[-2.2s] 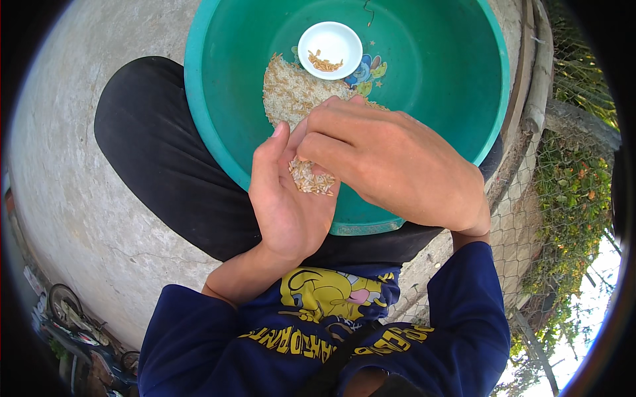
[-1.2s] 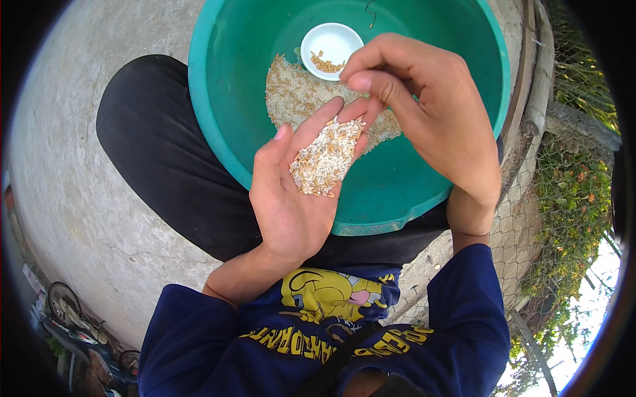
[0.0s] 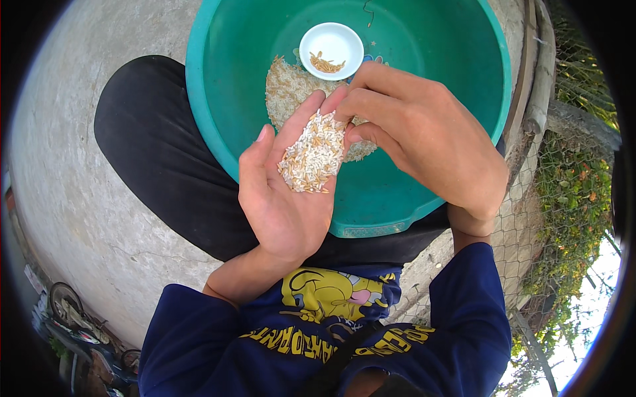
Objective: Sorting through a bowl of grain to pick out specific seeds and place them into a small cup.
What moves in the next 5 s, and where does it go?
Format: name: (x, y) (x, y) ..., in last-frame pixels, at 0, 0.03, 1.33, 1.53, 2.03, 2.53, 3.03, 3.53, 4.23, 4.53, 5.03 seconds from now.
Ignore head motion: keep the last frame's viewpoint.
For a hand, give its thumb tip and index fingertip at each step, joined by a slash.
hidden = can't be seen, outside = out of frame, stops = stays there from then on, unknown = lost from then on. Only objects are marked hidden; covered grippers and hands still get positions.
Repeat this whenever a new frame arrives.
handful of white and brown rice grains: (315, 154) (315, 154) (319, 162) (320, 165) (321, 166) (318, 166) (323, 160) (324, 158) (318, 161) (315, 169) (298, 165)
left hand: (253, 127)/(323, 94) (253, 127)/(323, 95) (261, 126)/(339, 103) (267, 125)/(337, 107) (268, 127)/(344, 106) (267, 126)/(340, 99) (277, 123)/(341, 100) (277, 123)/(340, 100) (259, 125)/(334, 111) (265, 122)/(331, 116) (267, 124)/(332, 115)
right hand: (363, 131)/(353, 112) (363, 130)/(353, 112) (348, 148)/(323, 129) (346, 147)/(326, 137) (351, 136)/(330, 136) (357, 138)/(345, 143) (372, 57)/(361, 46) (373, 46)/(367, 33) (336, 185)/(318, 175) (338, 193)/(326, 182) (337, 186)/(331, 175)

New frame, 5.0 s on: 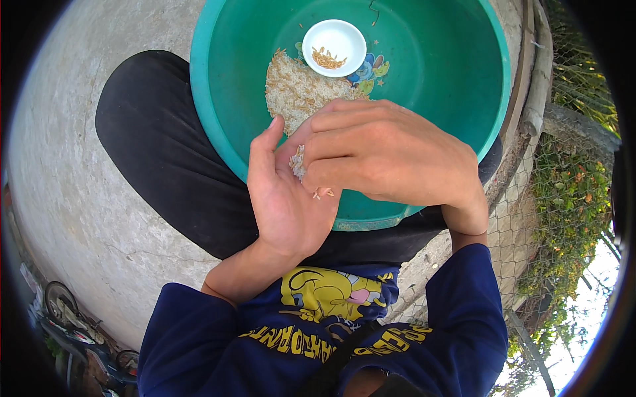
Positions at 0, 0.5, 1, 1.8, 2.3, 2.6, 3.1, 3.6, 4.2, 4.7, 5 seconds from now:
handful of white and brown rice grains: (299, 162) (309, 160) (323, 155) (323, 157) (298, 163) (318, 157) (303, 162) (304, 163) (308, 164) (312, 165) (322, 158)
left hand: (269, 121)/(334, 113) (249, 126)/(339, 95) (269, 118)/(341, 99) (276, 119)/(344, 100) (263, 122)/(325, 108) (268, 123)/(318, 120) (270, 121)/(329, 111) (265, 122)/(331, 110) (267, 120)/(341, 100) (262, 123)/(341, 99) (269, 119)/(341, 102)
right hand: (338, 183)/(332, 172) (337, 175)/(336, 159) (369, 50)/(370, 29) (385, 29)/(382, 2) (340, 182)/(322, 172) (336, 192)/(319, 179) (348, 185)/(336, 171) (344, 172)/(334, 164) (345, 162)/(329, 156) (336, 157)/(328, 144) (339, 117)/(338, 104)

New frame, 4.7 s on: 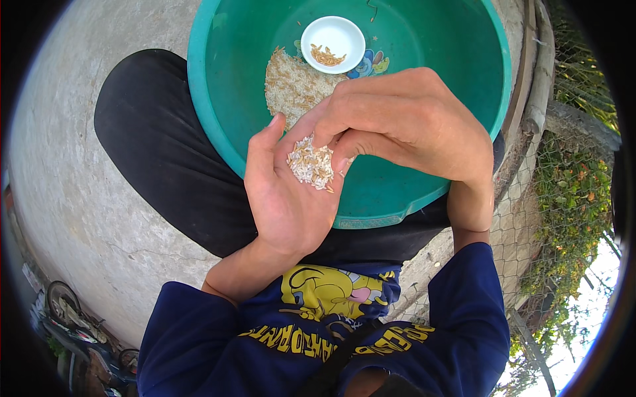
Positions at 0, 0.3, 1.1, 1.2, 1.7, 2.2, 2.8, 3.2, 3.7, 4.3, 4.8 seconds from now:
handful of white and brown rice grains: (312, 162) (322, 155) (320, 172) (321, 172) (318, 163) (315, 153) (316, 152) (317, 150) (312, 160) stops
left hand: (261, 120)/(341, 95) (268, 116)/(341, 98) (275, 121)/(320, 108) (273, 124)/(316, 116) (271, 119)/(335, 98) (255, 118)/(330, 90) (256, 121)/(328, 91) (262, 116)/(332, 92) (262, 117)/(330, 99) (270, 120)/(333, 107) (269, 117)/(337, 92)
right hand: (336, 153)/(327, 141) (338, 113)/(337, 100) (328, 153)/(320, 140) (328, 155)/(319, 142) (335, 148)/(332, 136) (345, 127)/(336, 123) (347, 114)/(336, 109) (360, 52)/(361, 38) (338, 161)/(315, 139) (349, 143)/(332, 137) (348, 141)/(337, 129)

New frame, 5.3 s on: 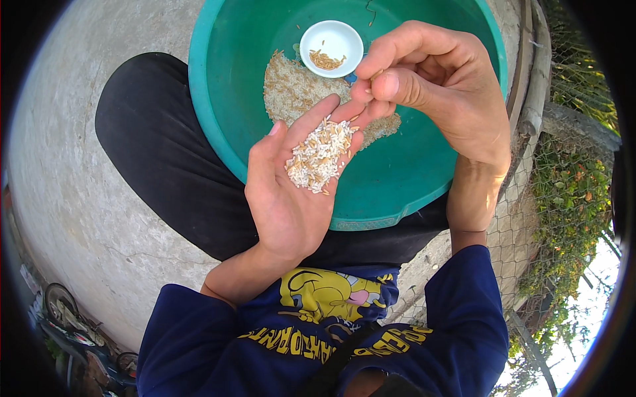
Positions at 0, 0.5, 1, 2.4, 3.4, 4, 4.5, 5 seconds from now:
left hand: (270, 119)/(336, 99) (272, 121)/(336, 99) (259, 125)/(328, 95) (263, 121)/(337, 96) (262, 122)/(338, 94) (269, 122)/(343, 99) (267, 122)/(338, 98) (258, 126)/(333, 97)
right hand: (374, 86)/(358, 71) (390, 46)/(394, 34) (351, 155)/(334, 131) (357, 122)/(342, 118) (354, 93)/(342, 92) (396, 38)/(390, 28) (391, 37)/(377, 15) (344, 157)/(332, 138)

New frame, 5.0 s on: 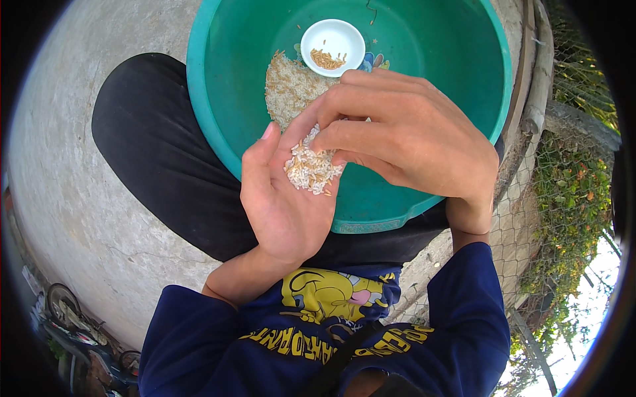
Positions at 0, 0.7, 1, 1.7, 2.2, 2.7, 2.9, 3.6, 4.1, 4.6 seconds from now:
handful of white and brown rice grains: (312, 164) (322, 157) (321, 154) (320, 156) (320, 155) (315, 158) (313, 160) (314, 159) stops
right hand: (345, 158)/(332, 139) (357, 120)/(345, 116) (360, 118)/(351, 110) (354, 119)/(343, 115) (354, 96)/(344, 92) (346, 137)/(333, 115) (342, 146)/(335, 125) (349, 132)/(349, 122) (343, 145)/(351, 127) (347, 137)/(351, 119)

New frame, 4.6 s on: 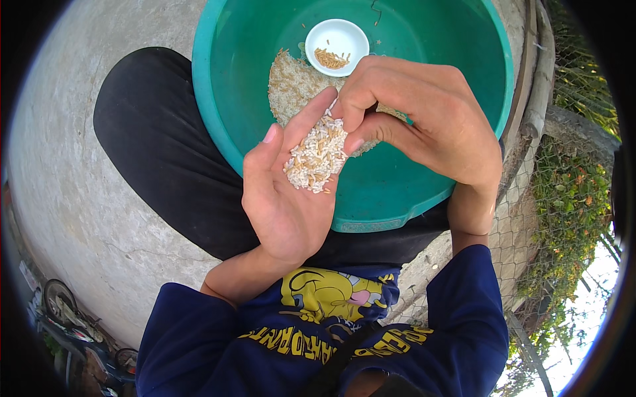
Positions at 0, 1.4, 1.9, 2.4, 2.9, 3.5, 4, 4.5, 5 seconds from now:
handful of white and brown rice grains: (317, 154) (321, 157) (324, 153) (323, 151) (321, 150) (309, 171) (303, 168) (308, 164) (318, 162)
left hand: (258, 125)/(329, 91) (274, 123)/(341, 97) (272, 120)/(343, 95) (270, 121)/(338, 95) (270, 121)/(337, 95) (256, 122)/(334, 95) (269, 117)/(343, 94) (264, 122)/(336, 112) (265, 123)/(341, 95)
right hand: (352, 137)/(358, 118) (354, 126)/(354, 115) (369, 72)/(357, 69) (372, 62)/(353, 54) (367, 69)/(350, 55) (341, 177)/(316, 161) (339, 173)/(324, 165) (340, 164)/(339, 148) (340, 144)/(343, 132)

